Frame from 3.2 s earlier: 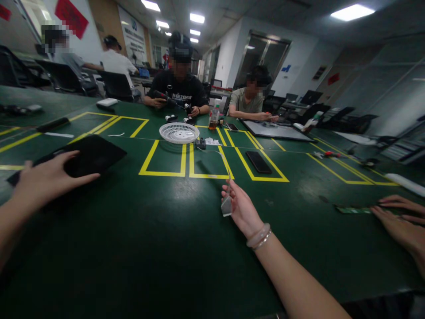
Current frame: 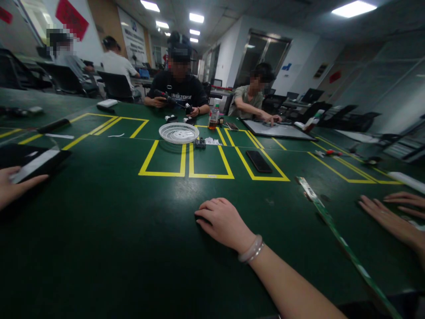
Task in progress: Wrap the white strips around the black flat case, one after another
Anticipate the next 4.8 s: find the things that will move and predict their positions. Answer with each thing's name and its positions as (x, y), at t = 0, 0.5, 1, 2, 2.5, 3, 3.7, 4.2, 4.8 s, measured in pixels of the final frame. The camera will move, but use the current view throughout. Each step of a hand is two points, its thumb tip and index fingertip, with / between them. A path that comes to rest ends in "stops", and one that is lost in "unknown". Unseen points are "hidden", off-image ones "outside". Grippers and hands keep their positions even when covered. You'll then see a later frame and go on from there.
white flat ribbon strip: hidden hidden (78, 174) (165, 204) (165, 206) (189, 178) (224, 164) (151, 218) (148, 221)
black flat case: hidden hidden (8, 176) (8, 176) (43, 172) (61, 170) (175, 215) stops
right hand: (199, 221)/(195, 215) (199, 221)/(196, 215) (197, 225)/(188, 217) (200, 216)/(194, 200) (202, 215)/(195, 201) (208, 198)/(209, 182) (228, 181)/(229, 174) (193, 227)/(185, 209) (191, 234)/(187, 224)

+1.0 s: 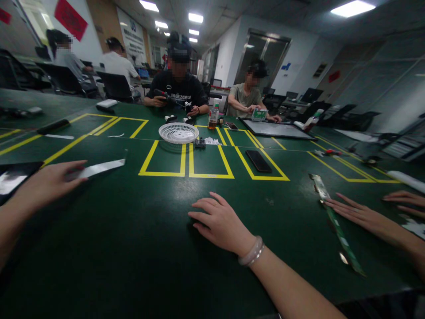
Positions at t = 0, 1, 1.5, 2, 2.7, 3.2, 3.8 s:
white flat ribbon strip: (78, 175) (166, 204) (166, 206) (190, 178) (224, 164) (152, 218) (148, 221)
black flat case: (12, 180) (12, 180) (45, 174) (61, 171) (175, 214) stops
right hand: (197, 225)/(189, 216) (201, 216)/(195, 200) (202, 215)/(195, 201) (209, 197)/(210, 182) (228, 181)/(229, 174) (194, 227)/(185, 209) (191, 234)/(187, 223)

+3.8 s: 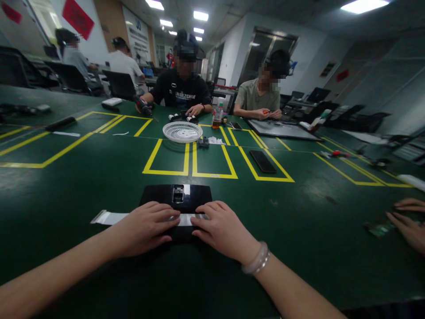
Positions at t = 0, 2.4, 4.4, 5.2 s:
white flat ribbon strip: (153, 219) (94, 174) (237, 179) (168, 191)
black flat case: (177, 212) (177, 212) (74, 159) (176, 209)
left hand: (167, 234)/(182, 222) (105, 170)/(105, 162) (103, 168)/(86, 153) (168, 228)/(181, 215)
right hand: (195, 233)/(191, 222) (214, 206)/(218, 218) (236, 181)/(233, 179) (205, 211)/(192, 205)

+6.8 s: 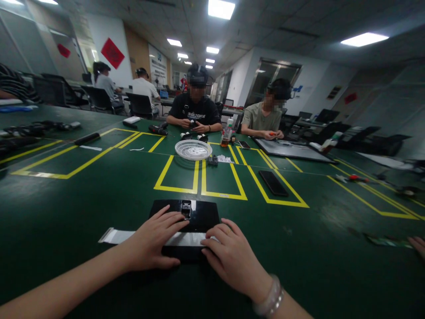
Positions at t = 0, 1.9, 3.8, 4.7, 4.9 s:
white flat ribbon strip: (163, 238) (100, 183) (240, 196) (169, 226) (159, 237)
black flat case: (184, 230) (47, 189) hidden (183, 233) (183, 233)
left hand: (175, 262)/(190, 222) (110, 183)/(106, 173) unknown
right hand: (205, 250)/(201, 248) (218, 233)/(212, 229) (244, 203)/(239, 204) (208, 239)/(204, 231) (206, 252)/(199, 245)

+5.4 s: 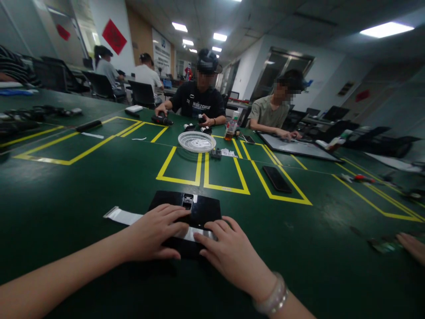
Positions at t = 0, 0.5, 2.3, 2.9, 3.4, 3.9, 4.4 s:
white flat ribbon strip: (163, 226) (162, 217) hidden (172, 219) (218, 185) (240, 193) (253, 179)
black flat case: (185, 223) (179, 213) (50, 176) (50, 176) (81, 170) (99, 166) (196, 236)
left hand: (177, 255)/(189, 226) (173, 240)/(188, 201) unknown
right hand: (203, 250)/(194, 235) (217, 235)/(208, 216) (216, 232)/(208, 224) (215, 231)/(212, 222) (233, 207)/(235, 201) (247, 199)/(244, 199) (255, 198)/(253, 188)

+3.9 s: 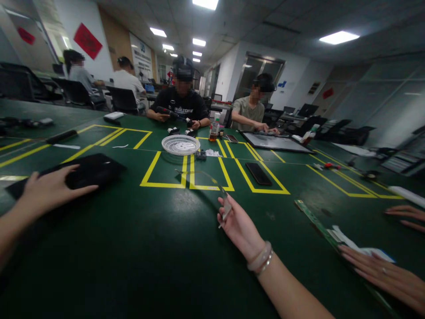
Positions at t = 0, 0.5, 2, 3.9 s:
white flat ribbon strip: (221, 190) (231, 175) (149, 232) (90, 190)
black flat case: (72, 178) (175, 235) (169, 223) (14, 193)
left hand: (104, 183)/(89, 167) (164, 271)/(181, 224) (167, 255)/(179, 215) (105, 189)/(104, 176)
right hand: (227, 194)/(225, 195) (233, 193)/(232, 184) (192, 240)/(194, 239) (199, 231)/(201, 232)

